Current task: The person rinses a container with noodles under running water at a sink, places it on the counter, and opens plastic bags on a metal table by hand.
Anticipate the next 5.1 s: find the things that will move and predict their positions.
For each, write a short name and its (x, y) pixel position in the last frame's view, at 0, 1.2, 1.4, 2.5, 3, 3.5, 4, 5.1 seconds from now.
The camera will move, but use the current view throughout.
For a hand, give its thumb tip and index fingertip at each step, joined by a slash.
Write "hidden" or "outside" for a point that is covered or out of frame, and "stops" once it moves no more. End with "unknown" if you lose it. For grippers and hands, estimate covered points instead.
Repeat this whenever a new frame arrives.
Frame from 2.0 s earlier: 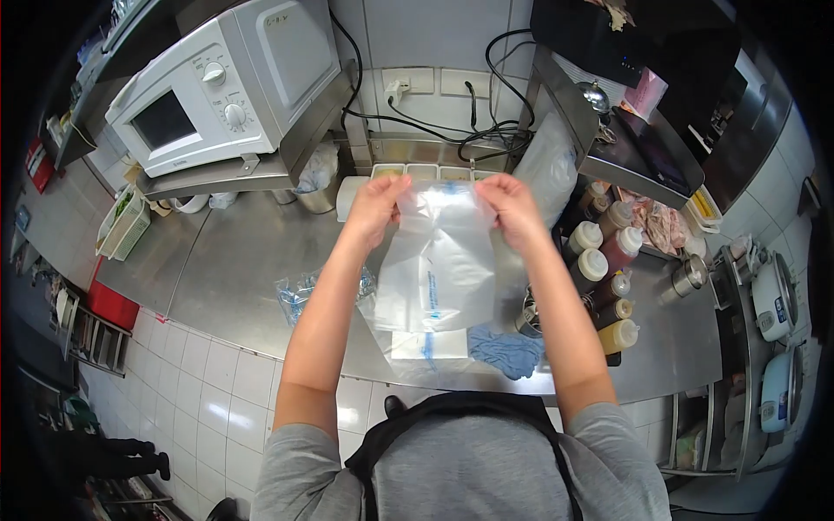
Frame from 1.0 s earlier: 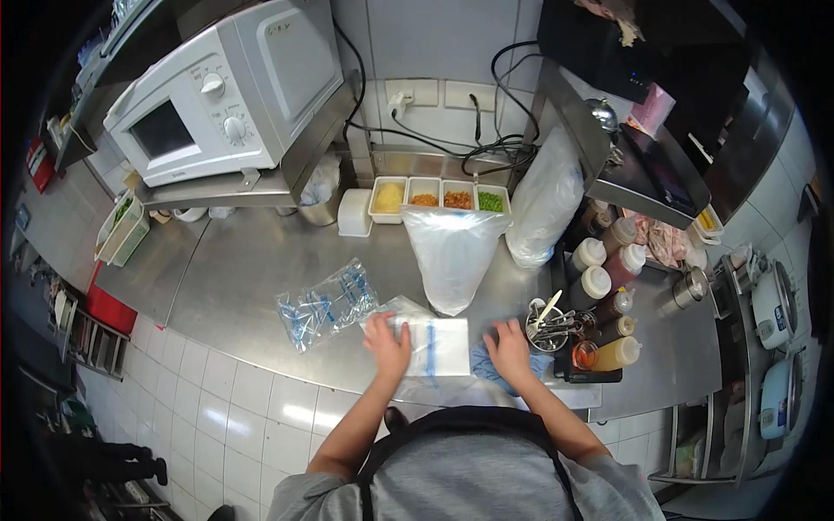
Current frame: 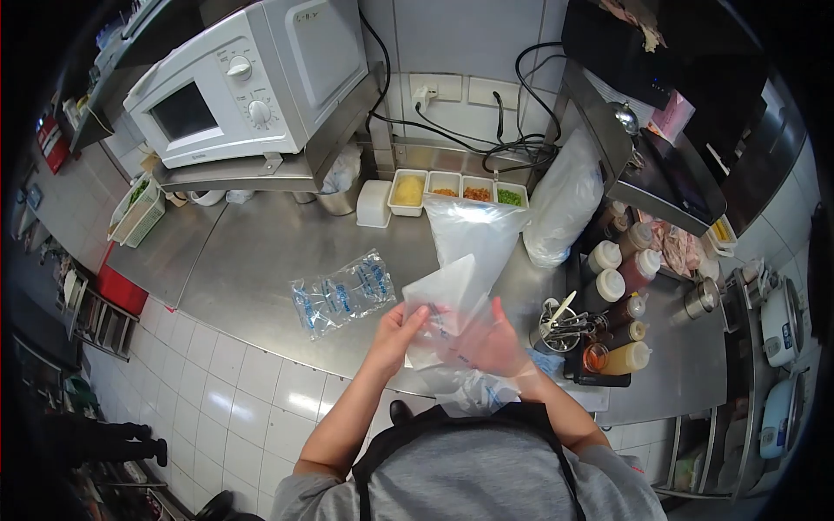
translucent plastic bag with blue print: (459, 332) (470, 325) (478, 334) (473, 255) (478, 252) (469, 243) stops
left hand: (427, 312)/(430, 303) (442, 298)/(455, 308) (454, 310)/(471, 326) (437, 277)/(439, 279) (460, 246)/(428, 220) (465, 308)/(441, 280) (483, 349)/(479, 344) (402, 327)/(405, 321)
right hand: (499, 294)/(441, 305) (486, 280)/(485, 299) (486, 277)/(476, 294) (487, 265)/(490, 262) (525, 232)/(504, 233) (489, 275)/(483, 272) (518, 371)/(522, 356) (468, 327)/(457, 319)

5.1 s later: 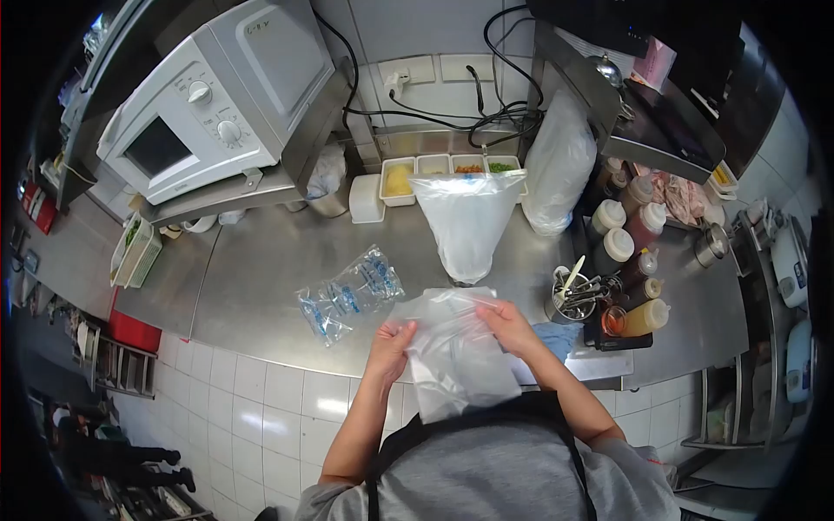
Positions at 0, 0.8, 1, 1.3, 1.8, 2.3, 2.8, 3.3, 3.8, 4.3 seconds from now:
translucent plastic bag with blue print: (453, 349) (285, 317) (311, 331) (363, 340) (495, 361) (510, 342) (470, 233) (465, 227) stops
translucent plastic bag with blue print: hidden (351, 300) (351, 300) (351, 300) (351, 300) (351, 300) (351, 300) (361, 307) (440, 333) (462, 327)
left hand: (412, 321)/(414, 314) (372, 282)/(422, 290) (402, 318)/(423, 294) (407, 310)/(423, 280) (460, 299)/(472, 306) (421, 237)/(426, 244) (439, 249)/(446, 252) (387, 278)/(364, 265) (439, 408)/(434, 391) (402, 285)/(407, 280)
right hand: (480, 309)/(468, 302) (398, 391)/(365, 385) (398, 400)/(373, 377) (474, 297)/(483, 279) (497, 292)/(498, 293) (502, 238)/(501, 245) (492, 236)/(492, 241) (495, 307)/(495, 309) (442, 310)/(407, 312) (515, 243)/(445, 256)

